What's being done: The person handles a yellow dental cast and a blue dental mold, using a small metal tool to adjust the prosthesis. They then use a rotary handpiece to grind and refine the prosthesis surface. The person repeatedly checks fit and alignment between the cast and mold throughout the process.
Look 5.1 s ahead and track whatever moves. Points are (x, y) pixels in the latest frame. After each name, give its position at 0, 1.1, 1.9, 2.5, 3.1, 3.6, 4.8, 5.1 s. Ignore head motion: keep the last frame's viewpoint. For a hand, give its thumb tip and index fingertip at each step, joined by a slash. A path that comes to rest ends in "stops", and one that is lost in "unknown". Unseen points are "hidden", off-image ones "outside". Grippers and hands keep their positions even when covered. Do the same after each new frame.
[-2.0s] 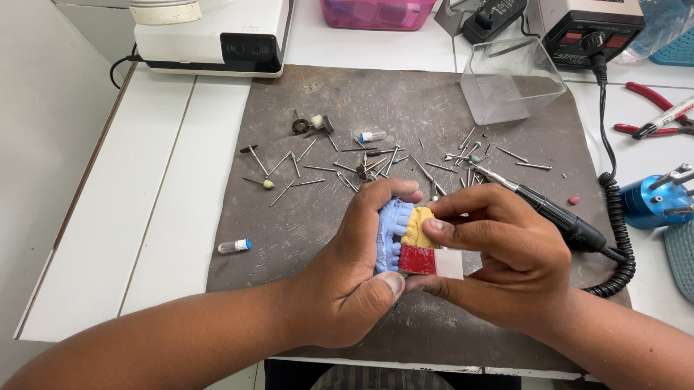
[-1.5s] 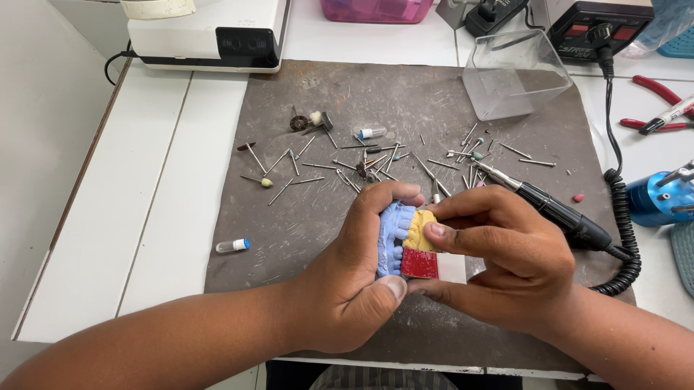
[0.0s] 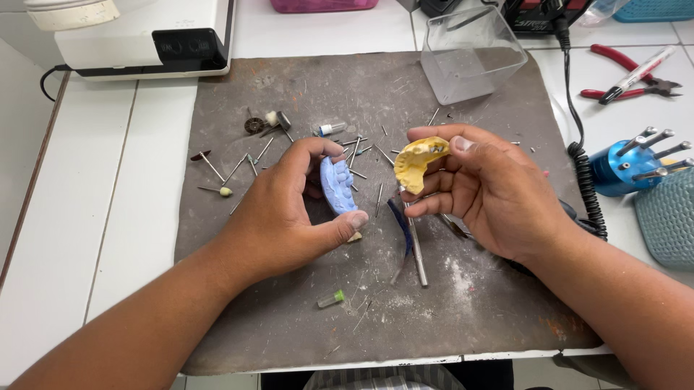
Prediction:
yellow dental cast: (416, 160) (389, 194) stops
small ivory dental prosthesis: (355, 236) (355, 234) (310, 192) (343, 269) (369, 249) (385, 271) stops
black rotary handpiece: (568, 213) hidden hidden (495, 177) (447, 222) (445, 258) (436, 268) (437, 267)
left hand: (363, 220)/(337, 153) (342, 248)/(346, 231) (310, 206)/(295, 177) (346, 285)/(334, 250) (362, 272)/(359, 234) (378, 292)/(376, 256) (377, 298)/(373, 260) (375, 298)/(373, 261)
right hand: (460, 143)/(412, 139) (430, 199)/(439, 172) unknown

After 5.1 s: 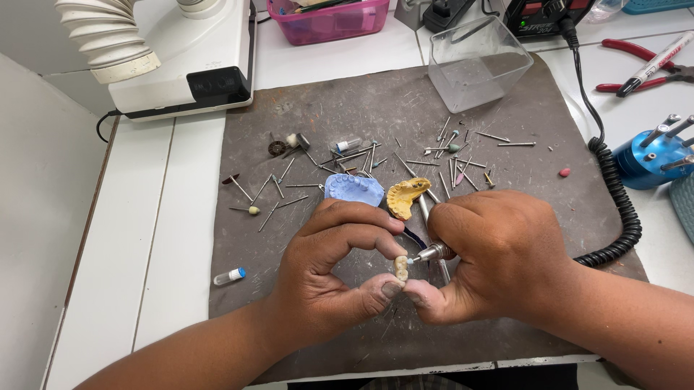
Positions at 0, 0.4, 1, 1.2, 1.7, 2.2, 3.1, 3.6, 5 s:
small ivory dental prosthesis: (401, 268) (401, 267) (400, 266) (401, 268) (402, 271) (405, 271) (404, 272) (407, 270) (340, 229)
black rotary handpiece: (446, 250) (445, 250) (444, 252) (446, 252) (452, 250) (451, 251) (450, 254) (452, 248) (459, 226)
left hand: (396, 289)/(391, 255) (397, 288)/(391, 254) (396, 290)/(392, 253) (397, 289)/(392, 254) (397, 293)/(395, 257) (398, 290)/(399, 258) (399, 291)/(396, 258) (402, 287)/(400, 254) (331, 238)/(342, 222)
right hand: (399, 285)/(451, 249) (401, 285)/(454, 250) (402, 286)/(459, 249) (401, 287)/(460, 250) (400, 288)/(467, 250) (401, 291)/(461, 249) (404, 291)/(460, 248) (407, 288)/(465, 246) (425, 261)/(472, 234)

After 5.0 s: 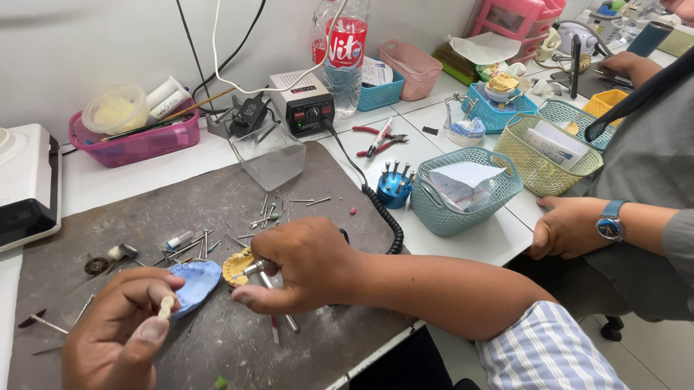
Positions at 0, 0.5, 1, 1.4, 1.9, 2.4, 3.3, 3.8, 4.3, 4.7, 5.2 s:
small ivory dental prosthesis: (166, 308) (171, 332) (170, 331) (168, 330) (171, 328) (171, 316) stops
black rotary handpiece: (264, 265) (270, 268) (270, 268) (270, 269) (270, 269) (263, 274) (263, 276) stops
left hand: (156, 319)/(168, 301) (173, 332)/(176, 313) (177, 331)/(173, 313) (169, 332)/(173, 313) (173, 331)/(173, 312) (163, 322)/(172, 308) stops
right hand: (241, 301)/(278, 270) (249, 305)/(292, 269) (248, 305)/(293, 271) (248, 305)/(295, 270) (250, 307)/(291, 270) (243, 308)/(272, 273) (241, 312)/(279, 279) stops

